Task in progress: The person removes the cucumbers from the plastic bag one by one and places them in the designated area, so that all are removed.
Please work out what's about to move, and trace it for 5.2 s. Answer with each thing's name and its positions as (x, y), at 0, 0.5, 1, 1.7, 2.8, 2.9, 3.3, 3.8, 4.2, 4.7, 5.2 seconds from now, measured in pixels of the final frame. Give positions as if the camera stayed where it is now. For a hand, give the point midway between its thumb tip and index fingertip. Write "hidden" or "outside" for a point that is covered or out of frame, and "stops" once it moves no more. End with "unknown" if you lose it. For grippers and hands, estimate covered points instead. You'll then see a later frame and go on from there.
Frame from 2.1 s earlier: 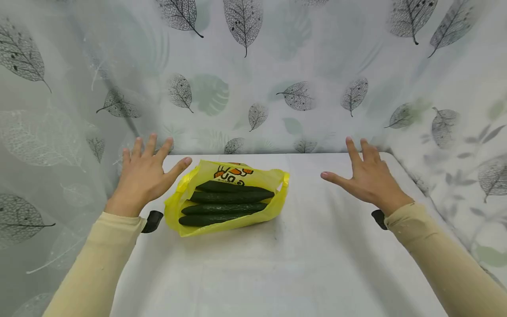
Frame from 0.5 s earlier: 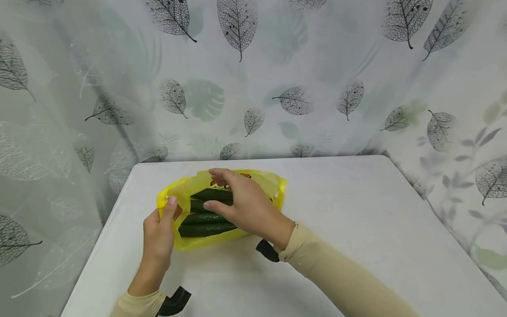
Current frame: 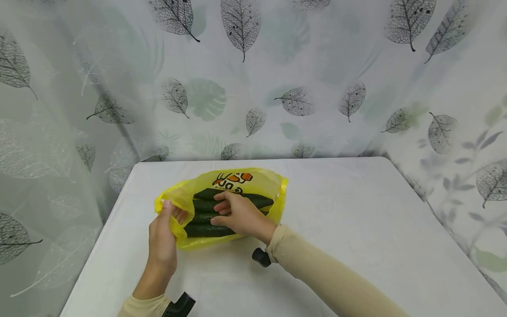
yellow plastic bag: (221, 207) (220, 207) (219, 207) (217, 209) (217, 212) stops
dark green cucumber: (219, 230) (219, 230) (222, 229) (218, 231) (221, 232) (220, 230) (214, 219) (211, 210) (220, 177) (262, 136) (313, 100)
left hand: (177, 200) (177, 201) (177, 201) (177, 200) (167, 197) (167, 197) (154, 194) (148, 192) (157, 196) (164, 201) (163, 201)
right hand: (214, 209) (220, 222) (222, 229) (225, 232) (230, 232) (231, 231) (232, 221) (230, 219) (228, 200) (253, 162) (298, 126)

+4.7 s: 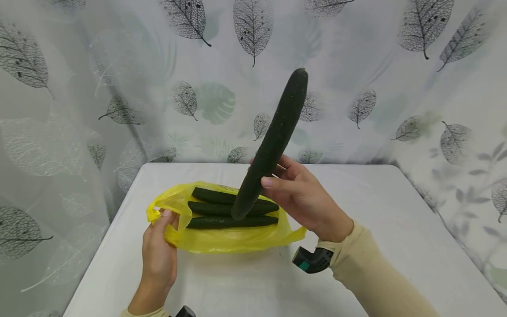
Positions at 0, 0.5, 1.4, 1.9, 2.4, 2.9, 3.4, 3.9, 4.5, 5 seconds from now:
dark green cucumber: (275, 144) (328, 108) (334, 179) (354, 197) (351, 206) stops
right hand: (262, 168) (309, 132) (344, 182) (357, 199) (355, 207) (355, 209) (354, 206) (348, 208) (321, 183) (264, 193)

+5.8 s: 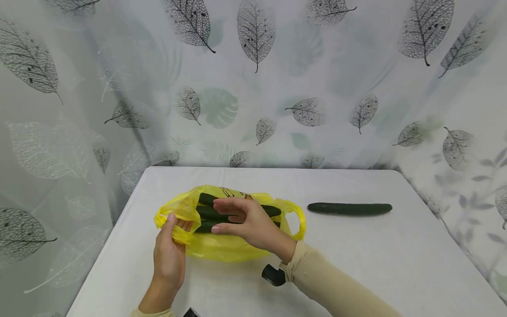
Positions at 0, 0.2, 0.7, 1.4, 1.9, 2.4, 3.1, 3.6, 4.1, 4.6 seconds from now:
dark green cucumber: (222, 227) (222, 227) (222, 227) (235, 229) (237, 234) (235, 235) (235, 227) (228, 223) (223, 213) hidden
right hand: (216, 214) (221, 214) (227, 222) (230, 231) (233, 236) (237, 236) (238, 231) (242, 229) (239, 226) (239, 212)

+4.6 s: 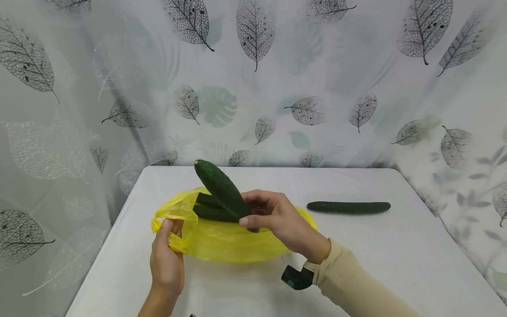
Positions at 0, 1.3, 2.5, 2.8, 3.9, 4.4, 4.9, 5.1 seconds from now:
dark green cucumber: (227, 195) (301, 181) (360, 215) (360, 217) (355, 221) stops
right hand: (239, 212) (311, 187) (363, 218) (362, 219) (360, 223) (358, 223) (344, 214) (334, 205)

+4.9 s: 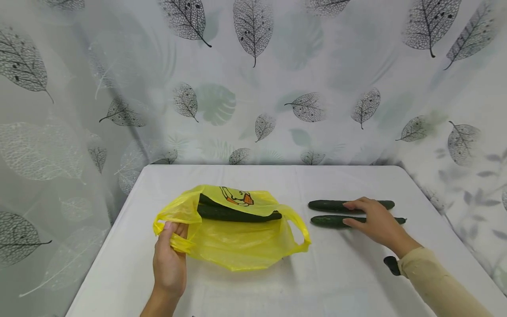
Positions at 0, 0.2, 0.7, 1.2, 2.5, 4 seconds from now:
dark green cucumber: (238, 215) (238, 215) (238, 215) (238, 215) (235, 215) (233, 229)
right hand: (346, 214) (335, 205) (282, 194) (217, 205) (222, 220) (240, 233)

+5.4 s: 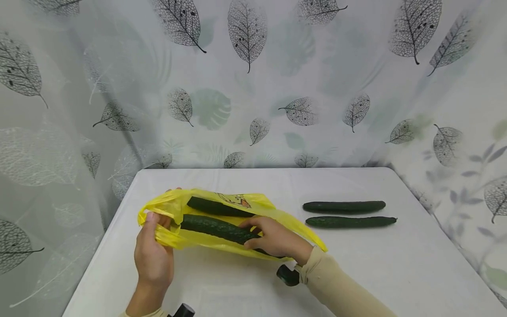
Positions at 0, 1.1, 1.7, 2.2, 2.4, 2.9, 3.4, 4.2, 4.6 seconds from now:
dark green cucumber: (228, 232) (226, 222) (230, 201) (265, 159) (279, 147) (314, 132) (353, 129) (334, 197) (348, 222)
left hand: (164, 203) (156, 192) (179, 198) (182, 200) stops
right hand: (242, 236) (247, 230) (250, 216) (270, 186) (280, 176) (311, 160) (340, 157) (352, 204) (366, 226)

